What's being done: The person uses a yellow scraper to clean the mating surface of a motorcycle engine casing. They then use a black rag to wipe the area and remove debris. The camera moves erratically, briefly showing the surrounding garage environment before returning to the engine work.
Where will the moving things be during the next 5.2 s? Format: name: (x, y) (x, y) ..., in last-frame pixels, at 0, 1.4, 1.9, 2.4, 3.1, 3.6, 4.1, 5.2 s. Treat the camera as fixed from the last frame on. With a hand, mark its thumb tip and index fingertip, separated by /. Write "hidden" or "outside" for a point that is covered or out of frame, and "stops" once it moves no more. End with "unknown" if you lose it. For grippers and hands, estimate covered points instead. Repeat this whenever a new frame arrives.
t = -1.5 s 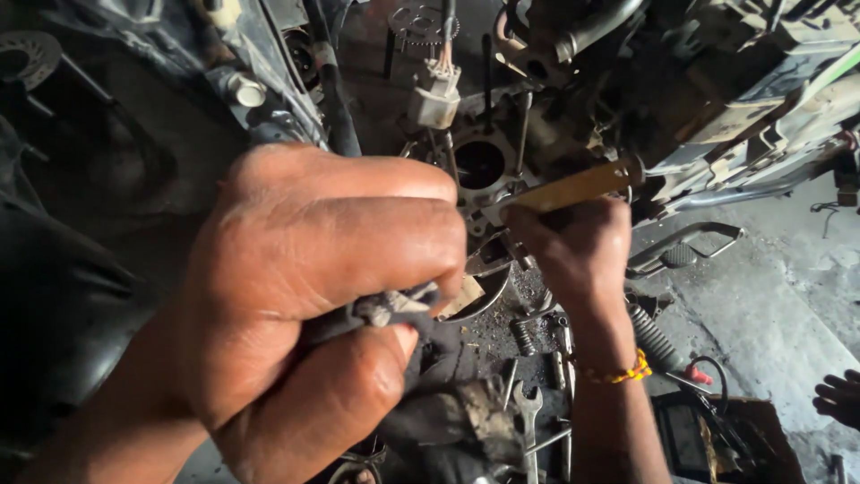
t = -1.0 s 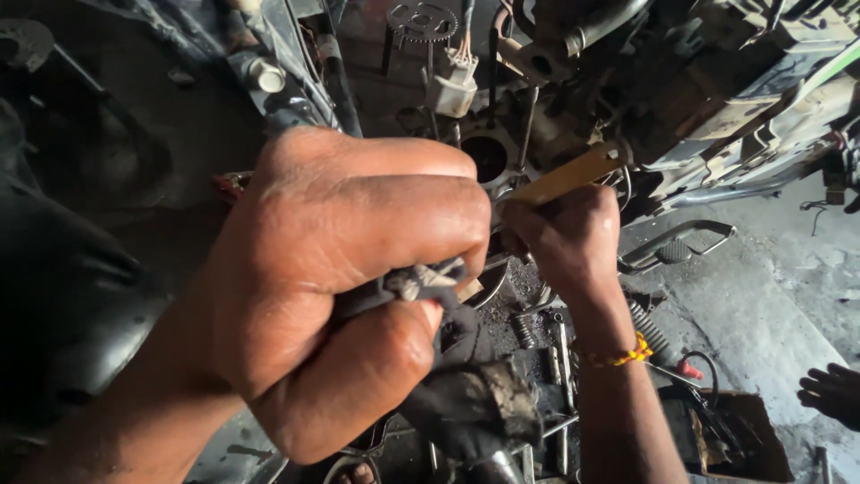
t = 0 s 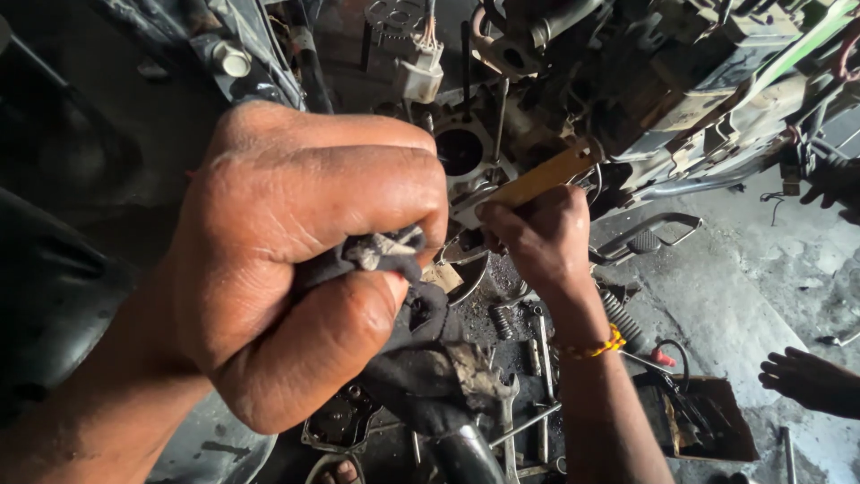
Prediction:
yellow scraper with metal blade: (532, 181) (521, 257) (501, 228) (499, 242) (447, 238) (460, 255) (471, 249) (562, 219)
left hand: (403, 283)/(400, 258) (387, 290)/(405, 249) (369, 286)/(393, 248) (373, 288)/(383, 260) (377, 303)/(385, 266) (408, 285)/(390, 260) stops
right hand: (487, 205)/(486, 208) (480, 247)/(484, 240) (460, 232)/(466, 237) (458, 238)/(459, 238) (433, 246)/(439, 237) (442, 247)/(442, 233) (450, 261)/(453, 243) (516, 215)/(515, 218)

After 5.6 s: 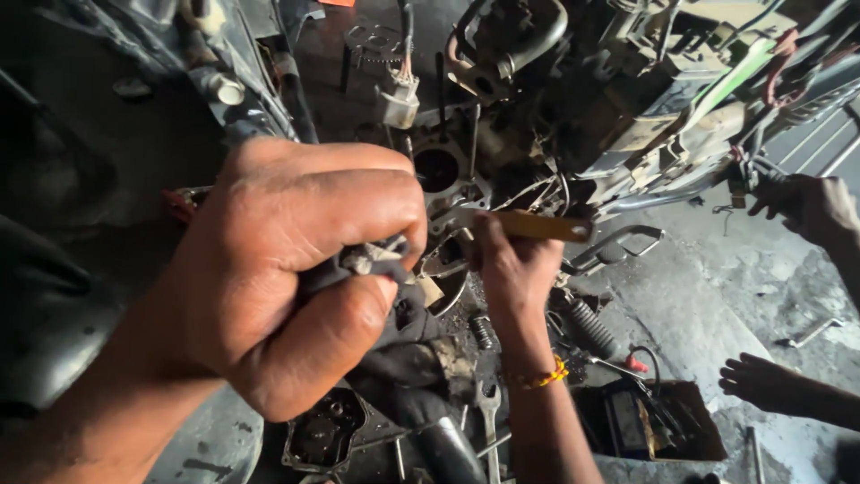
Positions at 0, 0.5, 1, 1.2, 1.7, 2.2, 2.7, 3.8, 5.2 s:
yellow scraper with metal blade: (527, 225) (516, 229) (534, 188) (514, 175) (519, 167) (519, 180) (516, 183) (486, 189) (550, 241)
left hand: (392, 288)/(376, 267) (389, 287)/(374, 267) (384, 286)/(363, 265) (376, 283)/(362, 258) (369, 283)/(364, 252) (368, 284)/(360, 258) (369, 288)/(360, 257) (364, 297)/(368, 268) (374, 294)/(374, 268)
right hand: (470, 222)/(467, 228) (477, 221)/(469, 228) (491, 178)/(492, 188) (474, 175)/(478, 175) (477, 179)/(483, 180) (476, 184)/(481, 184) (475, 183)/(483, 184) (445, 203)/(446, 198) (529, 223)/(527, 217)

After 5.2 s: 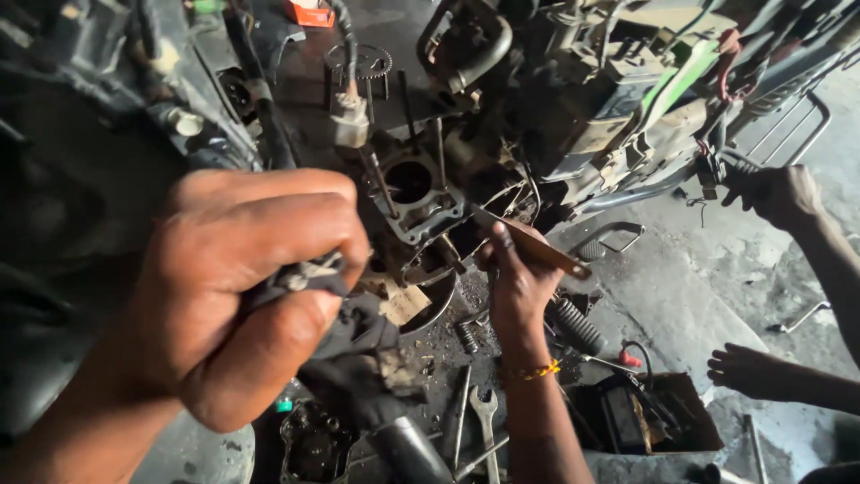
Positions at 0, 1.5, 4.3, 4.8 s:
yellow scraper with metal blade: (528, 242) (551, 260) (516, 274) (479, 299)
left hand: (324, 298)/(330, 275) (291, 281)/(277, 273) unknown
right hand: (506, 225)/(505, 220) (536, 237)/(540, 227) (498, 268)/(493, 268) (458, 290)/(457, 286)

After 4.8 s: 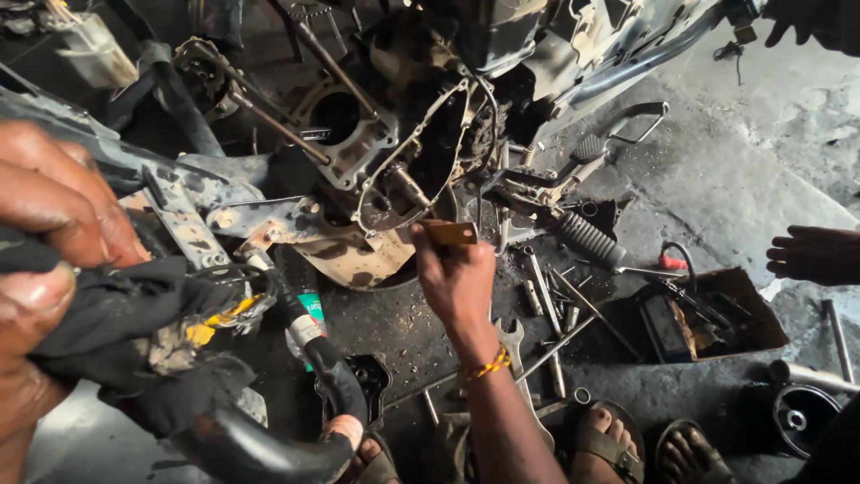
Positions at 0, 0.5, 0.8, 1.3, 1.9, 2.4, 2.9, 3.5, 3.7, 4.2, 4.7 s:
yellow scraper with metal blade: (446, 233) (429, 233) (426, 230) (582, 233) (585, 235) (503, 175) (488, 159) (445, 214) (442, 179) (388, 267) (386, 281)
left hand: (70, 272)/(92, 259) (72, 283)/(73, 269) (77, 284)/(62, 271) (102, 285)/(96, 261) (71, 276)/(89, 274) (94, 285)/(80, 268) (67, 283)/(79, 258) (43, 295)/(64, 255) (21, 285)/(48, 253) (20, 298)/(49, 256) (12, 298)/(45, 259)
right hand: (417, 229)/(420, 223) (413, 232)/(403, 227) (403, 227)/(398, 220) (590, 218)/(571, 224) (586, 222)/(567, 228) (482, 161)/(483, 142) (469, 135)/(476, 109) (434, 205)/(436, 188) (435, 172)/(443, 140) (370, 249)/(364, 227) (378, 265)/(367, 241)

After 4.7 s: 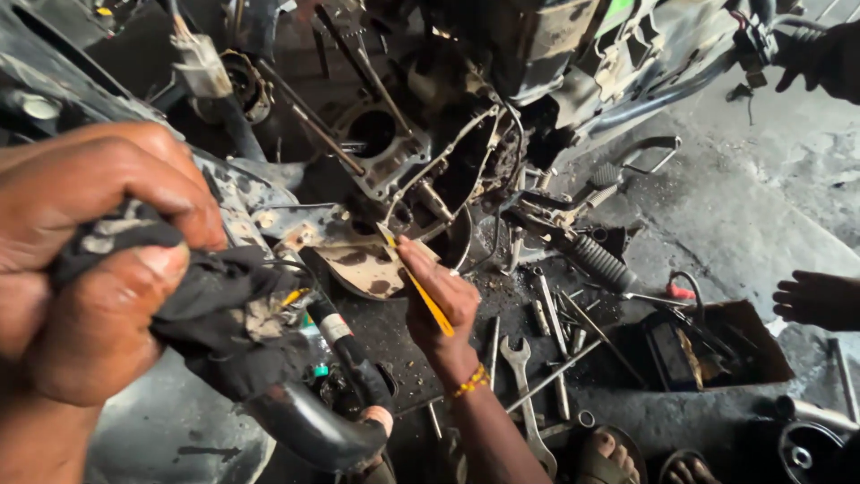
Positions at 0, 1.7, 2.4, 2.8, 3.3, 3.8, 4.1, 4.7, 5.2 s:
yellow scraper with metal blade: (418, 284) (418, 252) (406, 250) (402, 253) (406, 257) stops
right hand: (411, 268)/(404, 246) (411, 264)/(425, 225) (403, 251)/(408, 225) (401, 252)/(404, 226) (405, 254)/(408, 228) stops

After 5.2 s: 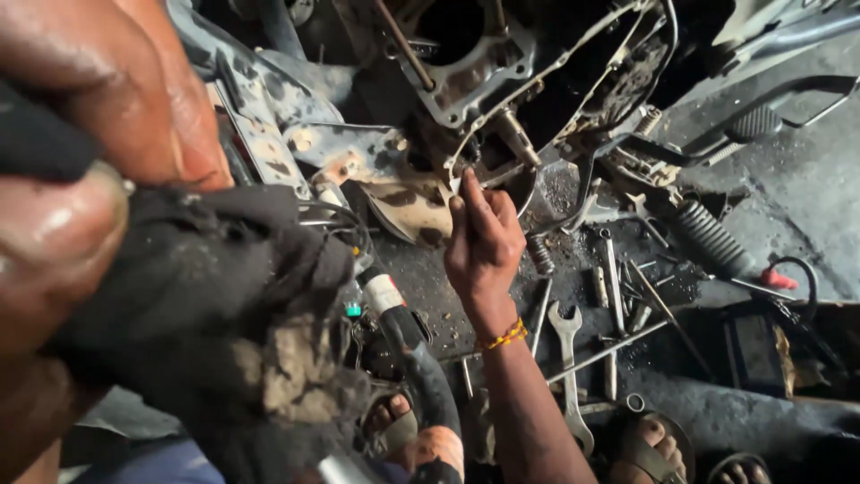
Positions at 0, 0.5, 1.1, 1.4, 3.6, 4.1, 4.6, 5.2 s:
yellow scraper with metal blade: (460, 202) (454, 198) (454, 188) (454, 177) (449, 182) (450, 179) (448, 188) (459, 177)
left hand: (78, 170)/(112, 84) (103, 195)/(126, 166) (119, 210)/(142, 112) (88, 166)/(133, 94) unknown
right hand: (457, 196)/(467, 165) (455, 196)/(463, 166) (454, 189)/(464, 156) (448, 176)/(463, 142) (446, 183)/(459, 151) (450, 177)/(464, 143) (445, 184)/(460, 154) (458, 176)/(474, 142)

